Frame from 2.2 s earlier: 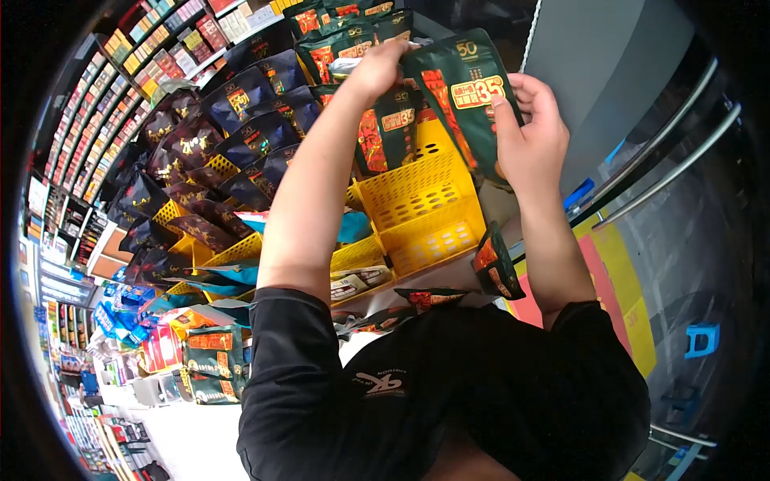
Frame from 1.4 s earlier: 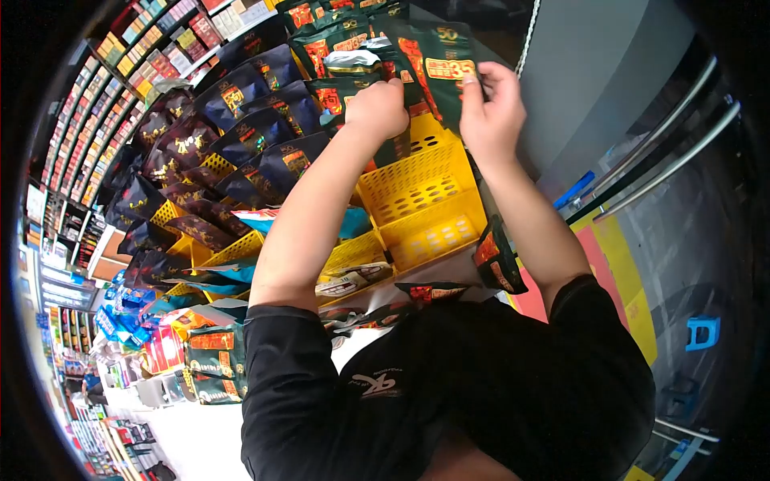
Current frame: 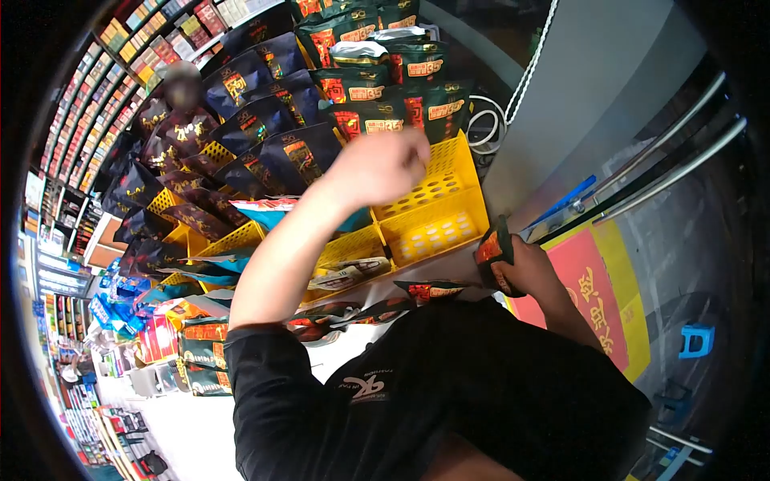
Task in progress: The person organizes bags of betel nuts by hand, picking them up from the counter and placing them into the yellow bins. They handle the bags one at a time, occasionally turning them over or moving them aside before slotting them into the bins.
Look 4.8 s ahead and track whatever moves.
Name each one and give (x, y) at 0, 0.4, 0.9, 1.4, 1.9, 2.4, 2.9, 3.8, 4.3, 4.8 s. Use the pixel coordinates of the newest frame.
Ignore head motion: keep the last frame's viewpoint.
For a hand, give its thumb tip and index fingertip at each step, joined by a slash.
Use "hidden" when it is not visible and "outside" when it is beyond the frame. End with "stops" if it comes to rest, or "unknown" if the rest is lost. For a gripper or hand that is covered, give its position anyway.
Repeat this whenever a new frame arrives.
dark green betel nut bag: (496, 257) (489, 243) (439, 90) (406, 114) stops
dark green betel nut bag: (431, 290) (431, 290) (431, 290) (431, 290) (431, 290) (426, 279) (414, 167) (410, 184) (416, 190) (396, 191)
dark green betel nut bag: (383, 311) (383, 311) (383, 311) (383, 311) (383, 311) (396, 304) (412, 290) (502, 153) (434, 149) (420, 152)
left hand: (416, 169)/(418, 157) (419, 239)/(412, 221) (365, 133)/(363, 115) (376, 120)/(376, 111) (377, 121)/(371, 108) (385, 314)/(389, 302) (393, 301)/(402, 290) (460, 81)/(457, 80) (398, 188)/(406, 180) (350, 215)/(353, 197)
right hand: (505, 262)/(511, 246) (517, 240)/(518, 232) (475, 74)/(465, 62) (394, 101)/(384, 91) (391, 50)/(386, 37) (451, 278)/(449, 265) (447, 154)/(443, 145) (525, 155)/(539, 116) (459, 148)/(462, 130) (444, 152)/(444, 143)

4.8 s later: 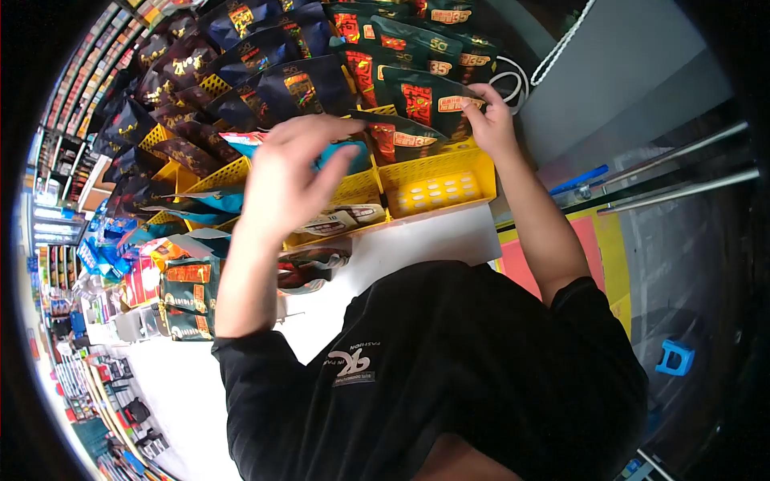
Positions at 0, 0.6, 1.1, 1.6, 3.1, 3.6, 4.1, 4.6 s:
dark green betel nut bag: (433, 100) (430, 117) stops
dark green betel nut bag: (313, 259) (313, 259) (293, 264) (497, 69) (466, 103) stops
dark green betel nut bag: (303, 277) (303, 277) (292, 288) (328, 275) (423, 202) (407, 193) stops
dark green betel nut bag: (190, 285) (190, 285) (190, 285) (190, 285) (190, 285) (189, 287) (193, 281) (204, 302)
left hand: (345, 150)/(352, 130) (249, 303)/(236, 280) (275, 300)/(271, 294) (283, 286)/(285, 270) (400, 188)/(413, 176) (197, 314)/(192, 319) (207, 295)/(207, 311) (217, 336)/(191, 324)
right hand: (460, 103)/(461, 95) (424, 183)/(427, 171) (322, 256)/(314, 247) (552, 54)/(537, 28) (429, 211)/(437, 184) (465, 224)/(464, 219) (448, 255)/(448, 250) (416, 280)/(400, 268)

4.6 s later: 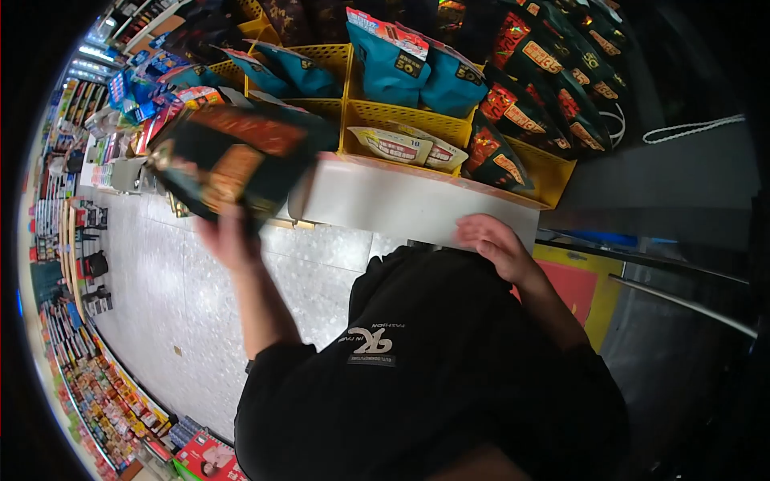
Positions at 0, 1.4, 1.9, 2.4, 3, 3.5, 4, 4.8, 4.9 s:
dark green betel nut bag: (494, 160) (494, 160) (495, 156) (495, 151) (534, 194) (541, 199) (525, 196) (537, 193) (541, 193)
dark green betel nut bag: (237, 162) (521, 169) (537, 182) (553, 194) hidden hidden (545, 191) hidden hidden
dark green betel nut bag: (178, 204) (179, 181) (509, 147) (661, 239) (595, 192) (587, 200) (580, 187) (568, 192) (569, 180)
left hand: (237, 206)/(212, 181) (181, 214)/(182, 204) (430, 249)/(425, 194) (537, 185)/(544, 181) (528, 186)/(532, 184) (530, 180)/(538, 180) (535, 169)/(543, 168) (523, 175)/(530, 167) (523, 174)/(531, 166)
right hand: (476, 243)/(462, 224) (526, 162)/(521, 156) (555, 294)/(556, 220) (650, 281)/(661, 257) (593, 205)/(588, 199) (586, 184)/(579, 176) (571, 168)/(563, 158) (548, 200)/(569, 171) (550, 191)/(566, 166)

